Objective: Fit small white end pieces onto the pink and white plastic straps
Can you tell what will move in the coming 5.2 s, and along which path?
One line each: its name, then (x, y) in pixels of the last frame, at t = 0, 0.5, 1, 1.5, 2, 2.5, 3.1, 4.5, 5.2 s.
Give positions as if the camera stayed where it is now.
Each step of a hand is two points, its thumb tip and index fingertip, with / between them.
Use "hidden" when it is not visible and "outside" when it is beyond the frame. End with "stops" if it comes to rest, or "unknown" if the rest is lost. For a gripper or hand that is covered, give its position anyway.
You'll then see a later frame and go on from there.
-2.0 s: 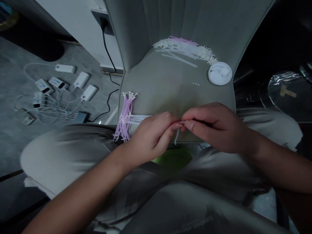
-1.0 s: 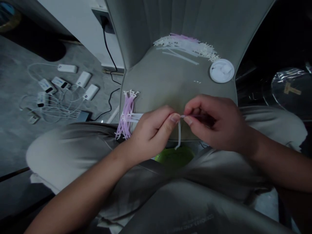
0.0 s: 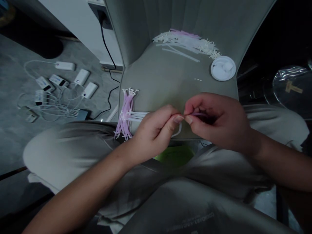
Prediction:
pink and white plastic strap: (181, 120) (183, 119) (175, 113) (173, 111) (173, 107) (171, 104) (162, 95) (142, 103) (142, 103)
left hand: (182, 119)/(179, 127) (183, 117)/(179, 127) (176, 117)/(177, 116) (175, 116)/(176, 112) (169, 109)/(170, 108) (166, 107)/(166, 106) (154, 97)/(157, 101) (130, 104)/(136, 107) (131, 106)/(137, 106)
right hand: (186, 120)/(188, 121) (187, 118)/(189, 119) (187, 112)/(189, 112) (185, 110)/(184, 110) (229, 55)/(223, 82) (212, 72)/(207, 76) (225, 48)/(223, 53) (220, 62)/(219, 62) (218, 61)/(218, 61)

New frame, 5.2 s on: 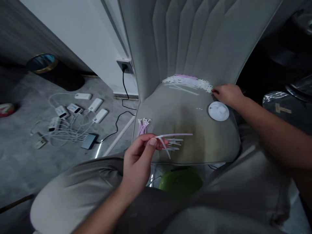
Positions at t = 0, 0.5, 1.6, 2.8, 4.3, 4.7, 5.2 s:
pink and white plastic strap: (162, 136) (162, 137) (163, 137) (163, 138) (165, 158) (162, 153) (156, 152)
left hand: (154, 139)/(157, 138) (155, 140)/(157, 140) (155, 140)/(158, 140) (157, 141)/(160, 141) (158, 161)/(164, 160) (155, 156)/(160, 155) (150, 154)/(155, 155)
right hand: (213, 93)/(213, 93) (214, 94)/(212, 92) (214, 96)/(213, 96) (201, 96)/(199, 97) (187, 99)/(187, 94) (186, 99)/(187, 94) (184, 97)/(186, 92)

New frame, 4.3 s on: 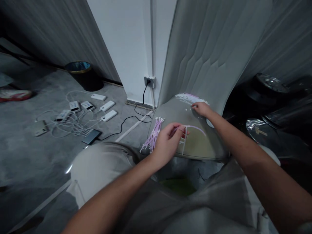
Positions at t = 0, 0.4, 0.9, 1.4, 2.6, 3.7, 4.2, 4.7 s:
pink and white plastic strap: (187, 127) (183, 126) (180, 126) (180, 126) (182, 127) (192, 128) (195, 129) (198, 137)
small white end piece: hidden hidden hidden hidden (205, 124) (210, 135) (209, 134) (207, 135)
left hand: (184, 126)/(185, 130) (180, 126)/(181, 130) (177, 125)/(178, 129) (177, 126)/(179, 130) (179, 126)/(179, 132) (188, 126)/(187, 130) (194, 133)/(192, 129) (198, 140)/(197, 140)
right hand: (192, 110)/(192, 107) (191, 110)/(191, 107) (190, 109)/(191, 106) (187, 109)/(188, 106) (205, 126)/(203, 122) (209, 135)/(206, 135) stops

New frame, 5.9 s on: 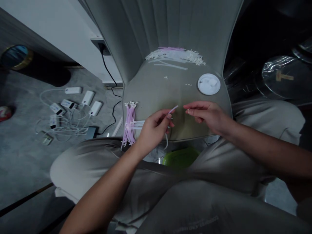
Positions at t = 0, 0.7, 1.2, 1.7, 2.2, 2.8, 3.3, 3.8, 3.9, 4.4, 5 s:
pink and white plastic strap: (171, 112) (178, 113) (177, 125) (170, 121) (161, 130) (170, 132) (173, 133) (181, 122) (181, 121) (180, 121) (181, 118)
small white end piece: (187, 111) (185, 113) (186, 117) (178, 117) (175, 118) (184, 123) (187, 118) (191, 112) (191, 112) (188, 117) (189, 116)
left hand: (174, 115)/(175, 112) (178, 116)/(179, 113) (184, 123)/(184, 118) (176, 120)/(176, 117) (172, 120)/(172, 118) (181, 125)/(182, 123) (182, 127)/(183, 126) (184, 125)/(184, 131) (183, 124)/(182, 132) (181, 124)/(184, 128) (185, 119)/(187, 125)
right hand: (187, 111)/(184, 108) (185, 115)/(183, 110) (186, 118)/(183, 113) (194, 104)/(197, 115) (194, 111)/(194, 120) (186, 124)/(186, 128) (186, 126)/(187, 131) (191, 110)/(192, 121) (192, 109)/(193, 121) (188, 115)/(191, 125) (188, 115)/(191, 123)

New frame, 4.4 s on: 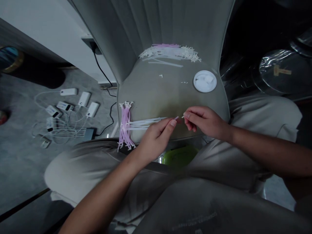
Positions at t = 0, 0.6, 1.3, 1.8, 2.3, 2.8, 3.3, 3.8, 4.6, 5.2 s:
pink and white plastic strap: (175, 120) (176, 118) (183, 111) (174, 92) (162, 88) (163, 99) (169, 100) (169, 102) (169, 105) (171, 101)
small white end piece: (183, 116) (184, 115) (215, 79) (188, 77) (166, 78) (166, 93) (171, 95) (172, 99) hidden hidden
left hand: (176, 123)/(180, 127) (181, 118)/(183, 124) (191, 116)/(190, 119) (174, 107)/(176, 103) (163, 99)/(167, 108) (162, 107)/(171, 116) (168, 109)/(176, 120) (171, 110)/(177, 122) (170, 114)/(176, 126) (172, 112)/(170, 125)
right hand: (182, 114)/(186, 124) (183, 114)/(186, 122) (218, 72)/(207, 100) unknown

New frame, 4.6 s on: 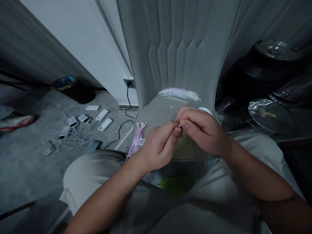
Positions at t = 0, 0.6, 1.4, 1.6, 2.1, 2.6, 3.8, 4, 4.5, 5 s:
left hand: (179, 131)/(181, 138) (179, 131)/(177, 139) (178, 130)/(180, 128) (180, 131)/(180, 132) (178, 131)/(180, 134) (178, 129)/(182, 136) (180, 127)/(179, 138) (179, 126)/(179, 137) (179, 126)/(176, 137) (179, 128)/(182, 137)
right hand: (180, 127)/(186, 134) (182, 126)/(186, 136) (185, 120)/(191, 133) (184, 123)/(192, 135) (184, 117)/(192, 133) (182, 118)/(190, 134) (180, 117)/(187, 133) (179, 119)/(188, 133) (179, 119)/(190, 132) (183, 116)/(189, 134)

